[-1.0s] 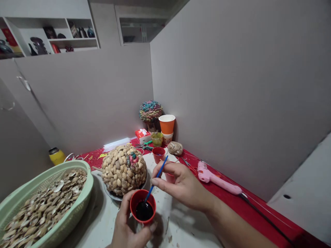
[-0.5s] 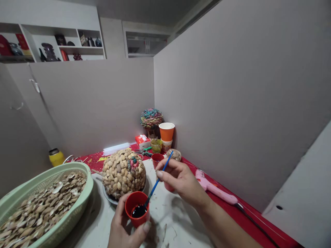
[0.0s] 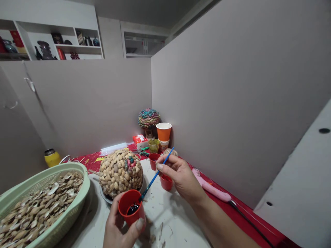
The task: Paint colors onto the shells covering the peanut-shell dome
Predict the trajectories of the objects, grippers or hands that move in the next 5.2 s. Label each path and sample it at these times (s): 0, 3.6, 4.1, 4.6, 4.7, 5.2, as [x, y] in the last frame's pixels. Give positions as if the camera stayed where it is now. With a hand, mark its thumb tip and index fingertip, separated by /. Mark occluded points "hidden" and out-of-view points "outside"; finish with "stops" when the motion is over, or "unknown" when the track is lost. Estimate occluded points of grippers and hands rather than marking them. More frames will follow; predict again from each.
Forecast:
red cup of dark paint: [131, 207] hidden hidden [154, 207] [163, 201] [167, 192]
blue paintbrush: [156, 175] [162, 150] [163, 150] [168, 147] stops
right hand: [155, 165]/[158, 164] [162, 146]/[163, 149] [162, 146]/[162, 148] [170, 143]/[168, 145] [172, 142]/[170, 144] [169, 144]/[168, 145]

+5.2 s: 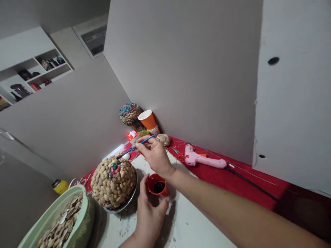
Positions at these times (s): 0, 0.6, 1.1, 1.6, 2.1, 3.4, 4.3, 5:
blue paintbrush: [137, 147] [133, 151] [135, 150] [134, 152] [135, 153] [134, 152] [136, 149] [132, 155]
left hand: [166, 196]/[152, 176] [113, 198]/[85, 185] [115, 186]/[90, 173] [116, 191]/[89, 178] [116, 192]/[90, 180] [122, 195]/[92, 179] [118, 193]/[92, 181] [116, 194]/[90, 185]
right hand: [135, 143]/[137, 144] [130, 149]/[134, 148] [132, 149]/[134, 147] [132, 151]/[133, 149] [132, 152]/[134, 150] [130, 151]/[133, 151] [135, 145]/[138, 143] [129, 155]/[135, 151]

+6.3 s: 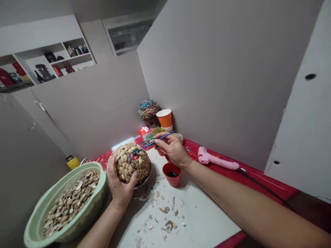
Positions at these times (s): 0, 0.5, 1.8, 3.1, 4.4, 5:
right hand: [154, 140]/[155, 139] [156, 138]/[158, 137] [157, 137]/[159, 137] [160, 135]/[162, 134] stops

